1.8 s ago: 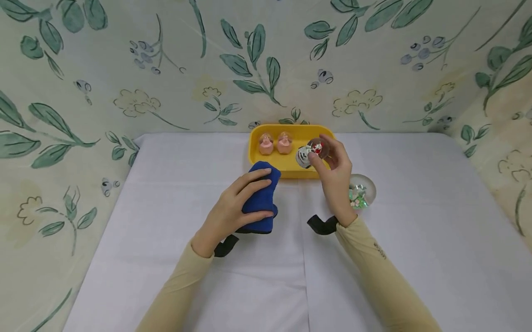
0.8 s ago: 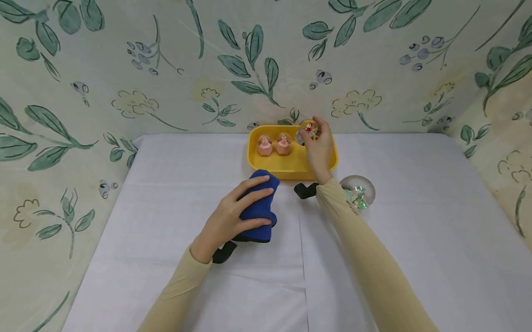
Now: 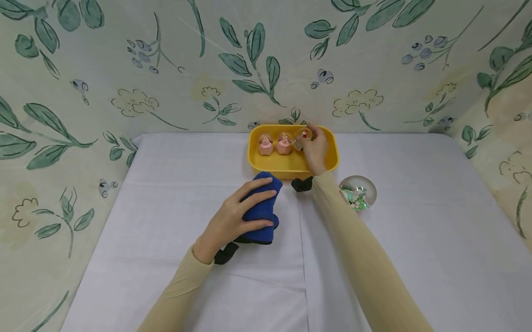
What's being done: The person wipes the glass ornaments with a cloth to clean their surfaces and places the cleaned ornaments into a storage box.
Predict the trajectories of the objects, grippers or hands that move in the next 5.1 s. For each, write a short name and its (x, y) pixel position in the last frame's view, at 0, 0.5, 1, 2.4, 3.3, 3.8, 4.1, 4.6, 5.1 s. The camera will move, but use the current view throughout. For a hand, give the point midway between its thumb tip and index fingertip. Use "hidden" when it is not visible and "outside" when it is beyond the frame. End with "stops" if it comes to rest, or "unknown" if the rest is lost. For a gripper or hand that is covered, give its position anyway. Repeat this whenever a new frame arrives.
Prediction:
large snow globe with pink base: (356, 195) (356, 195) (356, 195) (356, 195) (356, 195) (356, 199) (356, 198) (355, 199) (370, 188)
right hand: (308, 130) (304, 134) (304, 134) (390, 143) (375, 195) (364, 201) (357, 203) (357, 205) (366, 196)

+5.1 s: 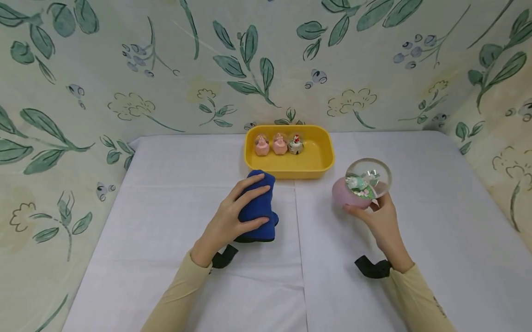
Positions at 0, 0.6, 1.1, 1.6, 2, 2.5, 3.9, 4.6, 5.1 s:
blue cleaning cloth: (258, 206) (253, 203) (244, 194) (276, 189) (280, 193) (287, 192) (283, 204) (282, 208) (284, 209)
large snow globe with pink base: (362, 184) (364, 177) (323, 185) (310, 197) (311, 199) (316, 200) (308, 212) (308, 214) (312, 210)
left hand: (272, 205) (267, 201) (258, 191) (301, 194) (309, 193) (307, 199) (301, 203) (298, 206) (302, 211)
right hand: (360, 193) (364, 187) (339, 192) (315, 198) (313, 200) (317, 199) (315, 210) (314, 214) (318, 207)

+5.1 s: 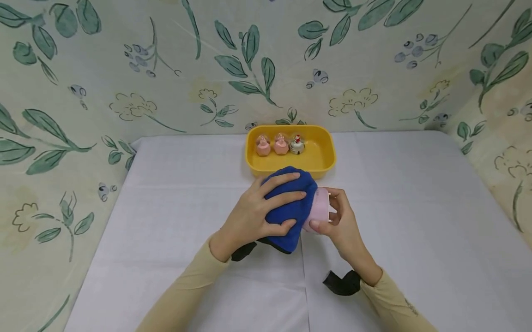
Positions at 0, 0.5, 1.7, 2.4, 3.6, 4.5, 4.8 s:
blue cleaning cloth: (286, 208) (284, 209) (285, 209) (281, 202) (279, 195) stops
left hand: (304, 210) (299, 209) (301, 207) (298, 202) (293, 192) stops

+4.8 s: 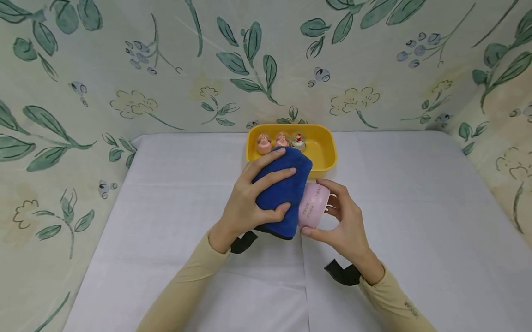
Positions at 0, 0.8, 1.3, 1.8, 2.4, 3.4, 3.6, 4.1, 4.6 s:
blue cleaning cloth: (281, 193) (279, 192) (283, 194) (279, 193) (284, 193) (295, 205) (294, 202) (264, 188) (276, 192)
large snow globe with pink base: (311, 204) (309, 202) (312, 202) (309, 202) (316, 207) (304, 245) (303, 245) (314, 198) (315, 195)
left hand: (296, 190) (293, 188) (298, 195) (293, 190) (295, 193) (307, 204) (305, 199) (275, 180) (289, 182)
right hand: (314, 202) (312, 203) (315, 198) (313, 205) (319, 198) (305, 210) (303, 206) (327, 187) (323, 196)

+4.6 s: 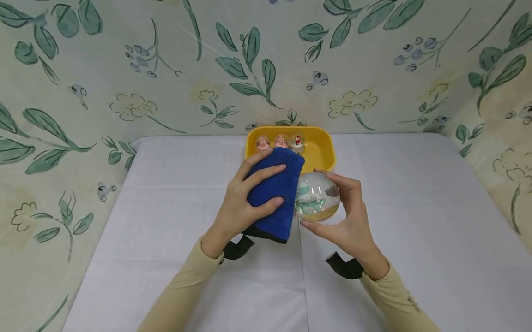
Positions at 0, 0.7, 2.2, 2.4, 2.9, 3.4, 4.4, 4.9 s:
blue cleaning cloth: (274, 194) (278, 200) (279, 198) (282, 200) (276, 198) (282, 204) (281, 202) (278, 197)
left hand: (287, 184) (293, 194) (292, 193) (296, 198) (289, 192) (297, 200) (296, 197) (293, 193)
right hand: (320, 198) (317, 193) (310, 205) (311, 198) (309, 204) (313, 197) stops

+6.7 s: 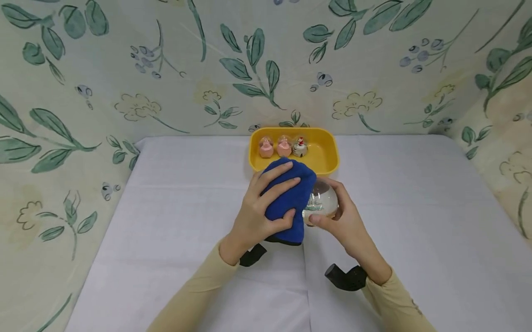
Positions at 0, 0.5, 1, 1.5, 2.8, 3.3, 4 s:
right hand: (317, 196) (316, 208) (320, 195) (316, 206) (317, 213) (318, 194) (324, 190)

